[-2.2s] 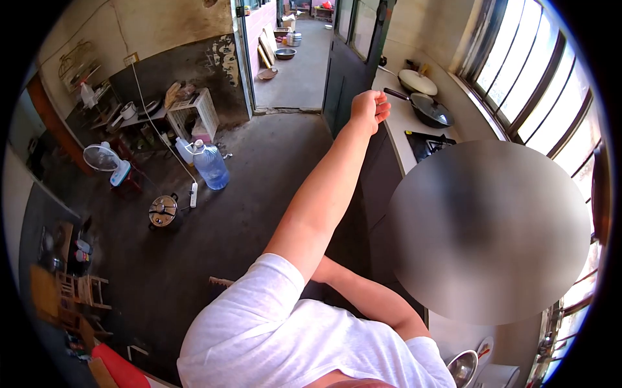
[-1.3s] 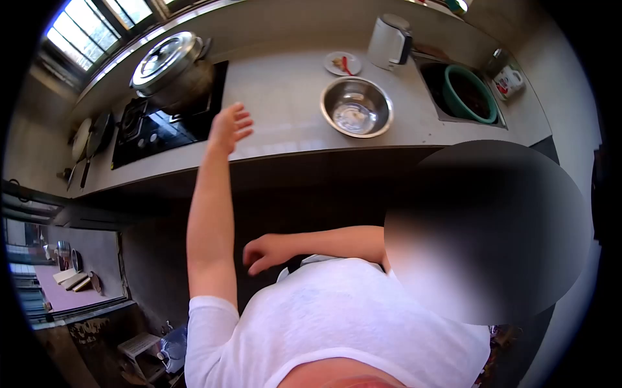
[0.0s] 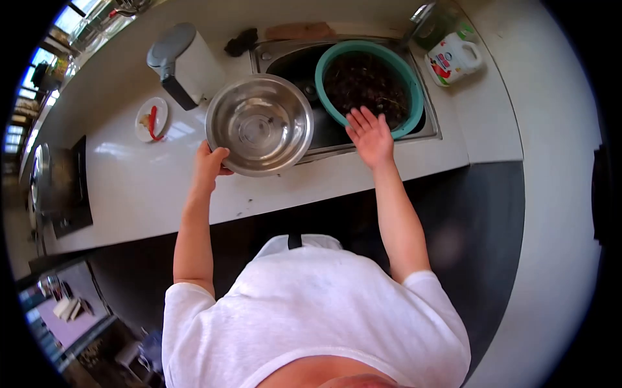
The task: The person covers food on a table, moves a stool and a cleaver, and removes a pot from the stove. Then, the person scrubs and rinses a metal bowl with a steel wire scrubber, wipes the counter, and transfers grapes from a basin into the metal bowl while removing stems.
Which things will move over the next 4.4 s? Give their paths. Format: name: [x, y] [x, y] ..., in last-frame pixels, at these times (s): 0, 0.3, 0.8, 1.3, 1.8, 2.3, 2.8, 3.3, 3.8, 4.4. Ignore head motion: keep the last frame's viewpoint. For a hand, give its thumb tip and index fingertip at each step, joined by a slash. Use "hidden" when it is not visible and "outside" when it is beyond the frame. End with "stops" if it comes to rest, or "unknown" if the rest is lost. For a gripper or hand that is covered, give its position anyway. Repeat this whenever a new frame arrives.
stainless steel bowl: [259, 125] [278, 113] [287, 107] [280, 115] [283, 103] [292, 76] [298, 73] [297, 84] [287, 100] [310, 79]
left hand: [226, 149]/[224, 143] [249, 145]/[244, 140] [261, 132]/[251, 124] [255, 144]/[248, 138] [263, 137]/[257, 132] [276, 117]/[271, 112] [284, 107]/[288, 107] [293, 121]/[297, 122] [301, 109]/[311, 101] [300, 120]/[303, 114]
right hand: [383, 115]/[363, 108] [351, 81]/[334, 84] [342, 82]/[331, 83] [358, 88]/[347, 90] [301, 115]/[289, 114] [301, 124]/[301, 122] [322, 120]/[315, 117] [320, 137]/[316, 133] [336, 183]/[322, 178] [374, 122]/[369, 85]

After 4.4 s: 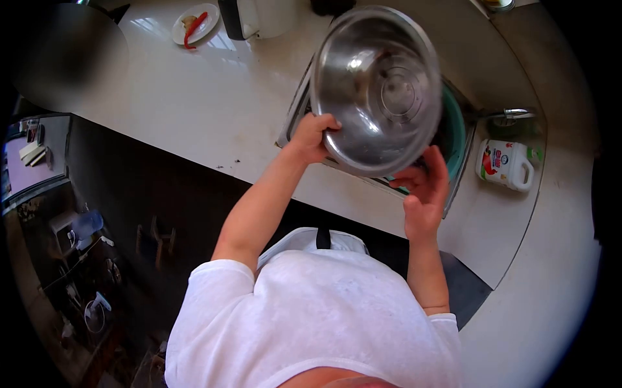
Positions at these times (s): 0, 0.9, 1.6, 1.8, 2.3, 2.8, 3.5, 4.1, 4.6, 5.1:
stainless steel bowl: [377, 91] [391, 119] [291, 122] [291, 123] [293, 119] [312, 119] [288, 114] stops
steel wire scrubber: [332, 7] [332, 7] [332, 7] [331, 12] [339, 46] [323, 135] [302, 122] stops
teal plastic basin of grapes: [428, 141] [428, 141] [428, 141] [428, 141] [428, 141] [428, 141] [416, 143] [412, 141] [410, 141] [417, 146]
left hand: [338, 123]/[345, 119] [298, 150]/[327, 137] [262, 161]/[265, 151] [268, 162]/[263, 150] [271, 153]/[259, 136] [287, 146]/[282, 132] [376, 130]/[363, 119] [378, 127]/[378, 110] [375, 140]/[374, 120] [374, 168]/[368, 137]
right hand: [408, 195]/[429, 148] [453, 227]/[487, 186] [365, 57]/[370, 39] [336, 21]/[336, 2] [354, 56]/[345, 36] [426, 173]/[435, 164] [440, 182]/[440, 178] [428, 180]/[430, 175] [434, 185]/[440, 174] [464, 195]/[468, 175]

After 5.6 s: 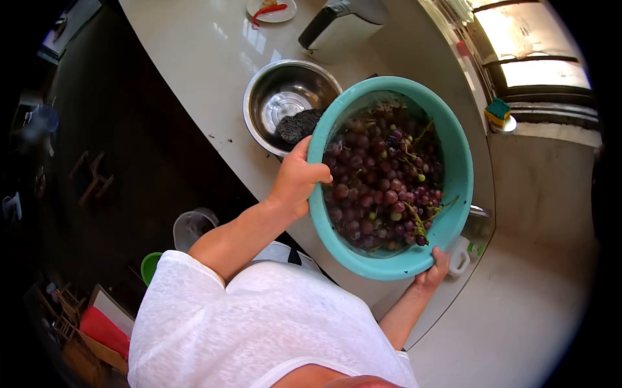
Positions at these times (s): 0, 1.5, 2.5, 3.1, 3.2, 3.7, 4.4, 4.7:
stainless steel bowl: [291, 106] [291, 106] [291, 106] [291, 106] [291, 106] [291, 106] [287, 85] [288, 84]
steel wire scrubber: [298, 126] [298, 126] [298, 126] [298, 126] [298, 126] [298, 126] [270, 107] [256, 121]
teal plastic basin of grapes: [390, 178] [394, 176] [387, 185] [378, 187] [375, 188] [393, 185] stops
left hand: [329, 176]/[334, 140] [327, 160]/[333, 130] [361, 148]/[369, 125] [359, 148]/[367, 133] [351, 151]/[359, 137] [373, 151]/[371, 131] [246, 80]/[245, 73] [246, 83]/[246, 68]
right hand: [437, 250]/[443, 230] [440, 254]/[449, 232] [424, 253]/[430, 239] [402, 247]/[408, 239] [398, 248]/[405, 238] [420, 236]/[432, 221] [268, 101]/[269, 88] [260, 117]/[259, 106]

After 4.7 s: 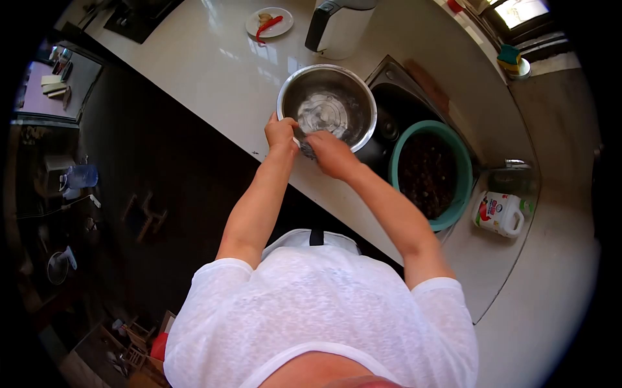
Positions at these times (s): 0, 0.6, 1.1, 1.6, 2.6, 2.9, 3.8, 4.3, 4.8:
stainless steel bowl: [327, 110] [354, 122] [341, 115] [339, 110] [331, 106] [333, 106] [332, 106] [328, 102] [294, 95]
steel wire scrubber: [308, 146] [330, 150] [335, 151] [326, 148] [308, 141] [309, 141] [307, 125] [373, 110] [389, 150]
left hand: [295, 122]/[289, 107] [324, 132]/[317, 116] [313, 122]/[312, 111] [309, 122]/[300, 107] [301, 116]/[295, 109] [304, 115]/[298, 106] [299, 108]/[295, 102] [298, 107]/[296, 98] [259, 105]/[256, 98]
right hand: [316, 150]/[313, 141] [337, 155]/[334, 152] [339, 154]/[335, 152] [319, 143]/[316, 139] [317, 141]/[314, 135] [313, 150]/[308, 132] [315, 126]/[303, 116] [380, 114]/[376, 97] [386, 153]/[387, 144]

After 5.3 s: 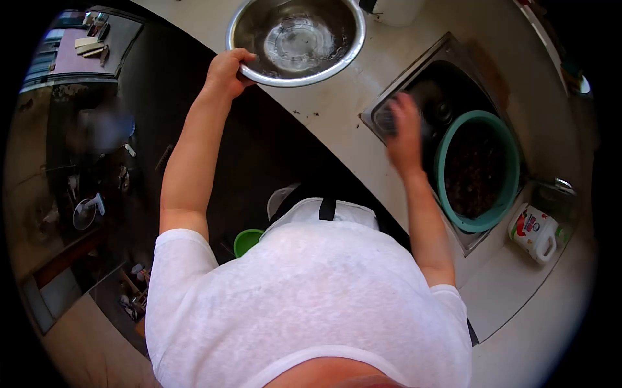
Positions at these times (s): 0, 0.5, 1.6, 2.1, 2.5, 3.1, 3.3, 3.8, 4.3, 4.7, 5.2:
stainless steel bowl: [295, 36] [255, 41] [204, 107] [214, 117] [249, 102] [305, 93] [312, 99] [357, 93] [382, 98] [397, 103] [406, 117]
steel wire scrubber: [387, 118] [366, 119] [335, 51] [311, 62] [342, 145] [399, 138] [442, 76] [440, 7] stops
left hand: [251, 53]/[250, 52] [216, 67]/[220, 65] [184, 147]/[181, 137] [195, 156]/[191, 147] [222, 138]/[219, 124] [264, 118]/[265, 105] [271, 126]/[273, 110] [321, 107]/[317, 92] [347, 101]/[345, 97] [363, 111]/[362, 105] [371, 82]/[379, 77]
right hand: [393, 121]/[392, 103] [374, 137]/[363, 123] [336, 59]/[330, 44] [322, 66]/[312, 56] [360, 151]/[351, 140] [409, 158]/[405, 136] [442, 86]/[456, 68] [345, 133]/[349, 132] [363, 143]/[363, 143] [377, 145]/[375, 142] [398, 157]/[396, 145]

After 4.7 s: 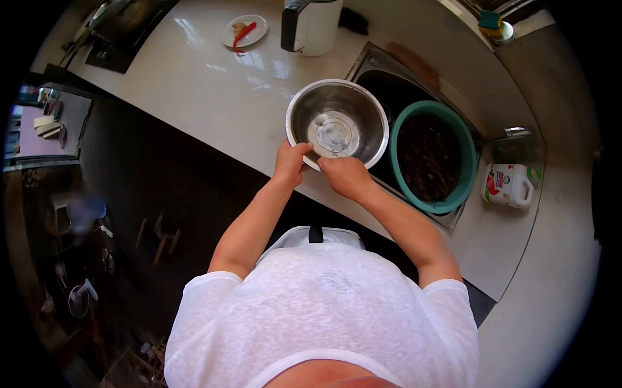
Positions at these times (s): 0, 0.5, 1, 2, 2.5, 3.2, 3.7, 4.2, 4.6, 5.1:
stainless steel bowl: [336, 126] [346, 137] [357, 108] [387, 112] [327, 121] [333, 117] [341, 97] [374, 105] [368, 112] [362, 124]
steel wire scrubber: [354, 21] [354, 21] [354, 21] [354, 21] [354, 21] [346, 19] [365, 54] [392, 64] [401, 70] [379, 89]
left hand: [308, 143]/[306, 138] [306, 116]/[313, 108] [369, 134]/[365, 105] [328, 81]/[346, 88] [276, 124]/[293, 115] [286, 138]/[294, 133] [310, 111]/[316, 109] [340, 120]/[342, 127] [328, 125]/[330, 137] [317, 114]/[325, 125]
right hand: [329, 170]/[327, 168] [350, 174]/[345, 165] [371, 143]/[367, 130] [440, 144]/[425, 116] [377, 57]/[375, 56] [347, 40]/[344, 22] [374, 64]/[369, 56] [394, 72]/[392, 65] [407, 72]/[403, 67] [386, 93]/[387, 78]

